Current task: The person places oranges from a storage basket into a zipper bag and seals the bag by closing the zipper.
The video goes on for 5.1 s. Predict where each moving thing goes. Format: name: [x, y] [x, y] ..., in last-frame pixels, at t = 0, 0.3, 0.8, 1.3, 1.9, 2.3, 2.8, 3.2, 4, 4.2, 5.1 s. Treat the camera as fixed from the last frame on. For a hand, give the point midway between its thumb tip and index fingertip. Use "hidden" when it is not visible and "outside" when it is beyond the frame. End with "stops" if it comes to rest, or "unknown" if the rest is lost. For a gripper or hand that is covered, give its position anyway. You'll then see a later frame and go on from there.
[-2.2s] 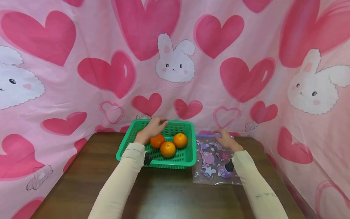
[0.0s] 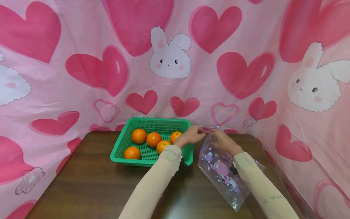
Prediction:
clear zipper bag with purple prints: [227, 168] [223, 166] [219, 162] [215, 156] [215, 151] [215, 149] [215, 152] [215, 151] [214, 150] stops
left hand: [205, 135] [208, 138] [206, 134] [202, 134] [194, 134] [188, 132] [190, 138] [194, 140] [196, 141] [196, 139] [179, 140]
right hand: [212, 144] [211, 141] [207, 137] [208, 132] [220, 142] [229, 143] [221, 142] [218, 135] [215, 135] stops

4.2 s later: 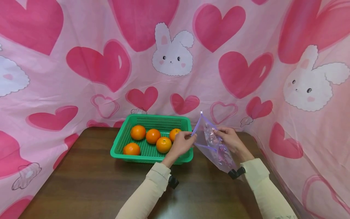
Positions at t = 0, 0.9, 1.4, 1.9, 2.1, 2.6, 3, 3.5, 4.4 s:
orange: [131, 150] [131, 150] [131, 150] [132, 150] [132, 150] [132, 149] [133, 149] [135, 149] [137, 143]
left hand: [197, 135] [180, 136] [166, 140] [152, 139] [144, 141] [138, 145] [138, 147] [139, 148] [139, 142]

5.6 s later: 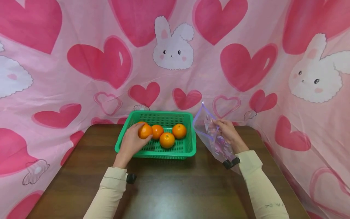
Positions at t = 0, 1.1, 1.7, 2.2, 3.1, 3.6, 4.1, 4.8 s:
orange: [144, 131] [171, 124] [182, 122] [191, 122] [198, 126] [198, 127] [198, 128] [198, 130]
left hand: [148, 130] [175, 122] [186, 120] [196, 121] [204, 126] [204, 127] [204, 129] [205, 131]

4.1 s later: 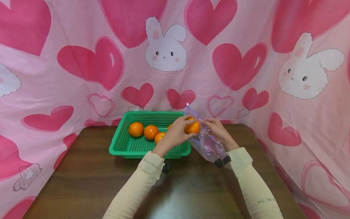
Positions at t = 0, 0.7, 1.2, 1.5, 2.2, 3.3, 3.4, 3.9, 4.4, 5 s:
orange: [191, 127] [192, 129] [193, 134] [193, 136] [199, 139] [216, 148] stops
left hand: [197, 128] [198, 130] [194, 125] [183, 123] [168, 130] [166, 137] stops
right hand: [201, 122] [202, 121] [202, 122] [203, 122] [205, 120] [208, 116] stops

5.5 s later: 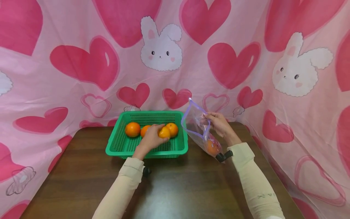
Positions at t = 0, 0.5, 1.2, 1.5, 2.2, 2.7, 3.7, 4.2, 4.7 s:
yellowish orange: [163, 133] [166, 127] [170, 122] [173, 121] [180, 120] [182, 121] [186, 122] stops
left hand: [167, 131] [170, 126] [174, 121] [177, 120] [183, 118] [184, 119] [189, 121] stops

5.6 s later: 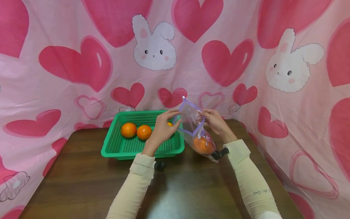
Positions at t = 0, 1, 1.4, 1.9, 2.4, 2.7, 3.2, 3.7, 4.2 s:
left hand: [181, 117] [158, 121] [151, 126] [147, 130] [147, 130] [147, 131] [148, 132] [149, 133] [153, 129]

